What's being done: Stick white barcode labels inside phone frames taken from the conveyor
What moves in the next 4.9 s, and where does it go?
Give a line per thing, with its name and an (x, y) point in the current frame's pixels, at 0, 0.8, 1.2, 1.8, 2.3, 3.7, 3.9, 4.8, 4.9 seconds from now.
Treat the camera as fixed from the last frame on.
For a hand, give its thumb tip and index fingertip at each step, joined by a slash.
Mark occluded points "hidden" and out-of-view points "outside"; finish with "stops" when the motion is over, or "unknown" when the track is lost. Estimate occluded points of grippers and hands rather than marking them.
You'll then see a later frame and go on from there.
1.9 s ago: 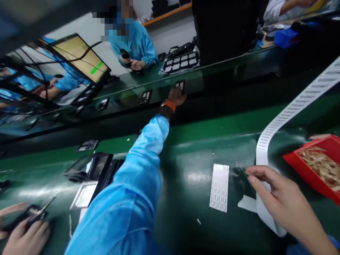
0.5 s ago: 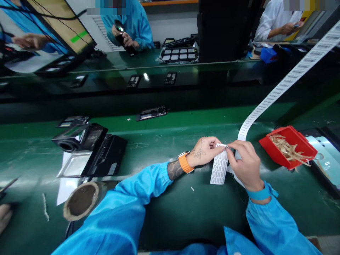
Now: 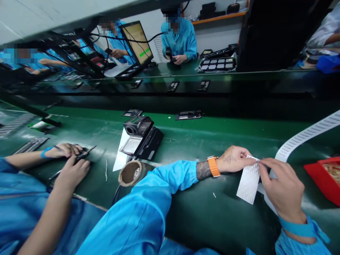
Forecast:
black phone frame: (190, 115) (215, 123) (238, 129) (264, 148) (256, 152) (257, 157) (257, 157) (256, 155) (257, 154)
small white sticker sheet: (249, 181) (240, 178) stops
right hand: (262, 166)/(258, 164) (277, 163)/(274, 162) (277, 163)/(279, 158) (252, 168)/(280, 152) (272, 163)/(294, 156) (260, 164)/(264, 168) (260, 164)/(264, 168) (258, 165)/(263, 169) (257, 163)/(263, 164)

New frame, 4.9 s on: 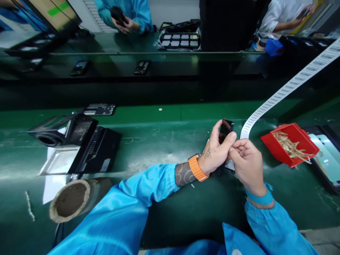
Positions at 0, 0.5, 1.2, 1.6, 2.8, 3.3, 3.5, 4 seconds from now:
black phone frame: (225, 142) (225, 133) (227, 148) (228, 154) (226, 149) (223, 148) (221, 143) (224, 151)
left hand: (236, 132)/(225, 120) (231, 132)/(219, 113) (222, 122)/(247, 138) (236, 155)/(237, 145) (235, 131)/(239, 135) (217, 120)/(234, 135) (211, 118)/(233, 134) (224, 126)/(236, 139)
right hand: (227, 147)/(232, 146) (229, 149)/(229, 147) (234, 148)/(246, 129) (241, 141)/(243, 154) (237, 147)/(233, 146) (236, 152)/(236, 158) (243, 151)/(244, 155) (230, 149)/(222, 147)

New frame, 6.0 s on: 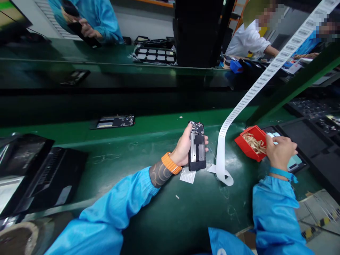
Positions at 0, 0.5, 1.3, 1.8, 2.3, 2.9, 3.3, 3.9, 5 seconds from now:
black phone frame: (197, 147) (200, 147) (212, 157) (215, 158) (208, 162) (177, 151) (174, 152) (179, 149) (140, 75)
black phone frame: (114, 122) (114, 122) (114, 122) (114, 122) (114, 122) (114, 122) (114, 122) (114, 122) (157, 118)
long white barcode label strip: (227, 123) (224, 119) (219, 113) (223, 117) (226, 121) stops
small white barcode label: hidden hidden hidden (226, 146) (239, 148) (186, 171) (184, 170) hidden hidden
left hand: (190, 123)/(206, 134) (195, 126)/(209, 135) (210, 138)/(221, 146) (204, 133)/(224, 149) (205, 131)/(221, 144) (196, 127)/(200, 131) (193, 126)/(197, 132) (176, 119)/(187, 127) (166, 111)/(163, 104)

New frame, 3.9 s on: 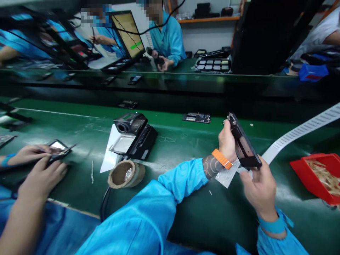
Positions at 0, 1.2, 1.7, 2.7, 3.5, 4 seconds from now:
black phone frame: (243, 142) (206, 81) stops
black phone frame: (197, 118) (206, 117) (256, 151) (249, 157) (248, 158) (239, 149)
left hand: (226, 120)/(235, 130) (214, 112)/(212, 105) (262, 145)/(246, 139) (255, 153)/(257, 147) (255, 153)/(254, 153) (244, 140)/(244, 141)
right hand: (244, 166)/(251, 156) (270, 166)/(264, 164) (253, 158)/(263, 145) (256, 161)/(253, 161) (256, 159)/(253, 160) (255, 162)/(253, 163)

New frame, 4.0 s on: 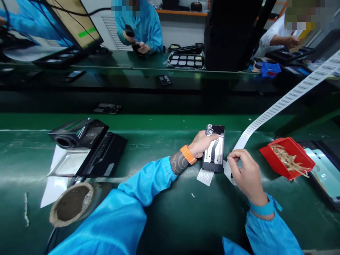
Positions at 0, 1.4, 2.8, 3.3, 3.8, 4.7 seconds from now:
black phone frame: (214, 148) (224, 159) (221, 154) (227, 147) (233, 163) (236, 162)
long white barcode label strip: (251, 128) (251, 128) (251, 128) (249, 122) (272, 138) (245, 118)
tan adhesive backing strip: hidden (222, 166) (315, 163) hidden hidden hidden
right hand: (230, 158)/(229, 160) (223, 157)/(219, 153) (318, 155)/(317, 152) (238, 147)/(242, 138) (252, 178)/(253, 171) (253, 156)/(253, 150)

